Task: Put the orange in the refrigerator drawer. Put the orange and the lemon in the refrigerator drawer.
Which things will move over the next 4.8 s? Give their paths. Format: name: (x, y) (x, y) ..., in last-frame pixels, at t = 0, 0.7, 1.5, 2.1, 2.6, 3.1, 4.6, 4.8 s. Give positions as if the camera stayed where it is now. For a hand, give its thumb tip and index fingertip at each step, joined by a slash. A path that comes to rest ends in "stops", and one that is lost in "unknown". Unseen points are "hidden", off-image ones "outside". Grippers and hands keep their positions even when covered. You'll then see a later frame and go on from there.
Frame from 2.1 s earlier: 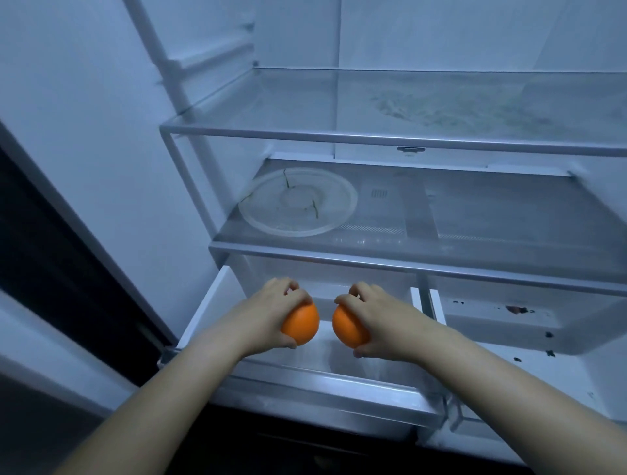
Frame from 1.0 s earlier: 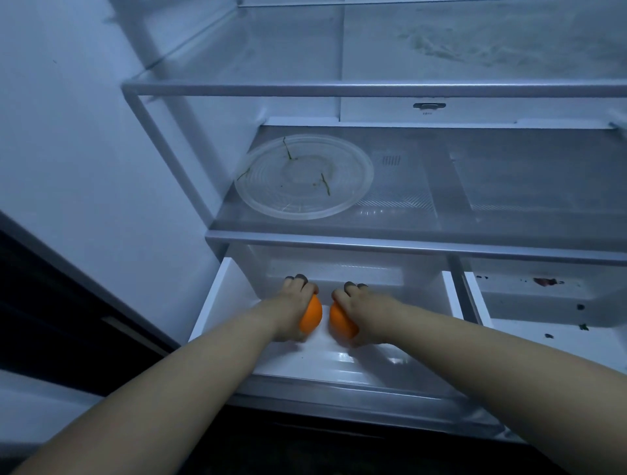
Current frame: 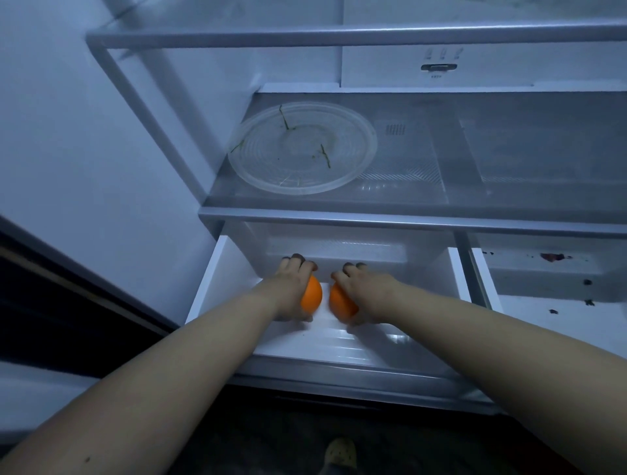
orange: (308, 295) (305, 314) stops
orange: (344, 301) (398, 366) stops
left hand: (314, 318)/(318, 261) (348, 352)/(305, 277) unknown
right hand: (348, 320)/(332, 272) (365, 333)/(352, 275) unknown

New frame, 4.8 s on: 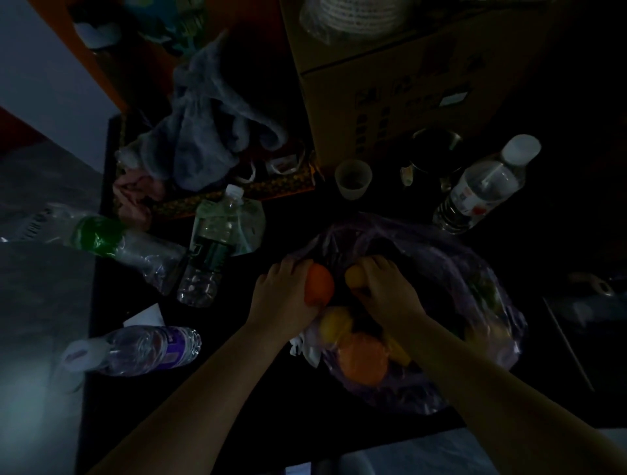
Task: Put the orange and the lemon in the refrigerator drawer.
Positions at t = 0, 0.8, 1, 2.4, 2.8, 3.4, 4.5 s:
orange: (315, 284) (315, 419) outside hidden hidden hidden hidden
yellow lemon: (358, 277) (426, 405) outside hidden hidden hidden hidden
left hand: (325, 298)/(310, 252) (333, 442)/(341, 338) outside unknown
right hand: (354, 286)/(360, 262) (392, 437)/(432, 382) outside unknown

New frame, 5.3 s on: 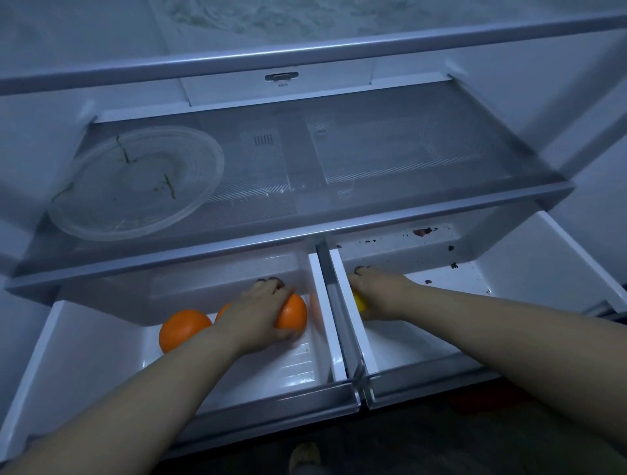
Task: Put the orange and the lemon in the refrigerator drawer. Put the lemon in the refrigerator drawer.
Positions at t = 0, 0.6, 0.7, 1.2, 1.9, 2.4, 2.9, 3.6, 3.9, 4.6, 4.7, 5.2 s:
left hand: (301, 330)/(298, 279) (264, 334)/(243, 278) (223, 359)/(193, 294) unknown
right hand: (354, 318)/(347, 285) (322, 287)/(315, 252) (277, 317)/(262, 261) unknown

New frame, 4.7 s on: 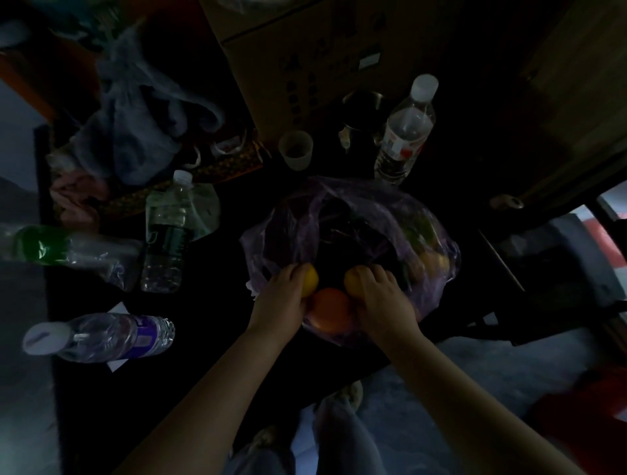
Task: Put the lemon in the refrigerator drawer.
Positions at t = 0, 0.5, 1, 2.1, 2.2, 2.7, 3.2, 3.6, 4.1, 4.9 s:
yellow lemon: (307, 280) (318, 284) outside hidden hidden hidden hidden hidden hidden hidden
yellow lemon: (358, 282) (381, 298) outside hidden hidden hidden hidden hidden hidden hidden
left hand: (304, 297)/(307, 262) (322, 302)/(323, 254) outside unknown
right hand: (359, 300)/(357, 266) (372, 320)/(382, 279) outside unknown

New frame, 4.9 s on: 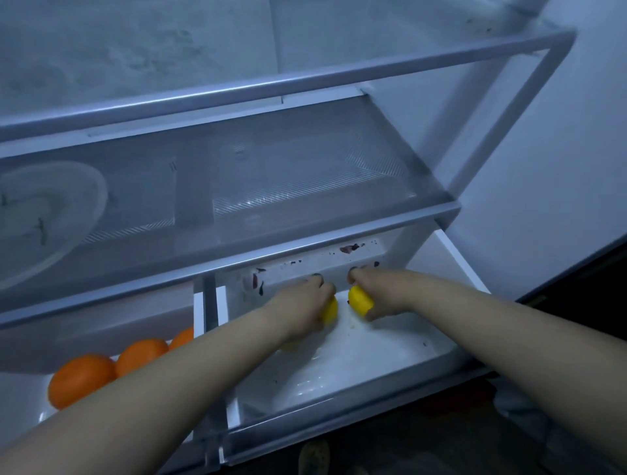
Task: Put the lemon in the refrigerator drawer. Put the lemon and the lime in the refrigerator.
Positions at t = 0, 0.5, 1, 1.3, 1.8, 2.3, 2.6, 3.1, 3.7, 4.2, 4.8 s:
yellow lemon: (328, 309) (327, 313) (327, 317) (293, 389) (293, 389) (293, 389) hidden hidden hidden hidden hidden
yellow lemon: (361, 300) (357, 302) (355, 306) (345, 418) (345, 418) (345, 418) hidden hidden hidden hidden hidden
left hand: (323, 316)/(331, 287) (323, 321)/(329, 290) (327, 327)/(332, 289) (332, 316)/(333, 277) (273, 394)/(235, 341) unknown
right hand: (367, 320)/(356, 286) (360, 320)/(352, 291) (357, 317)/(346, 290) (351, 293)/(345, 265) (308, 375)/(290, 311) unknown

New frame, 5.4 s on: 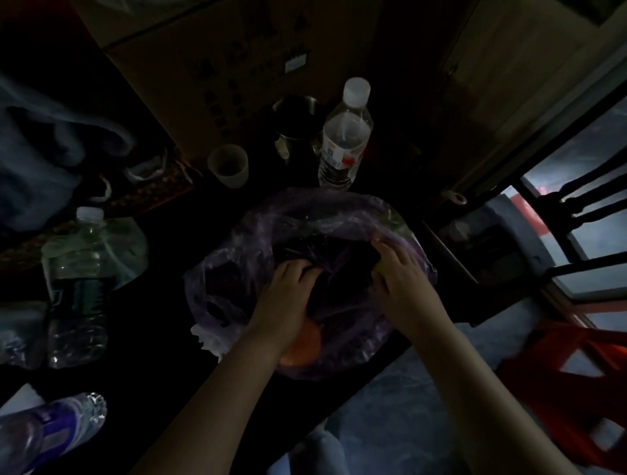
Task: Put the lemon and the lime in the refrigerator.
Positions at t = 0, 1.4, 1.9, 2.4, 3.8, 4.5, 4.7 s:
yellow lemon: (382, 268) (394, 286) outside hidden hidden hidden hidden
green lime: hidden (329, 292) outside hidden hidden hidden hidden
left hand: (303, 294)/(319, 262) (331, 312)/(334, 264) outside unknown
right hand: (371, 270)/(372, 238) (378, 304)/(400, 253) outside unknown

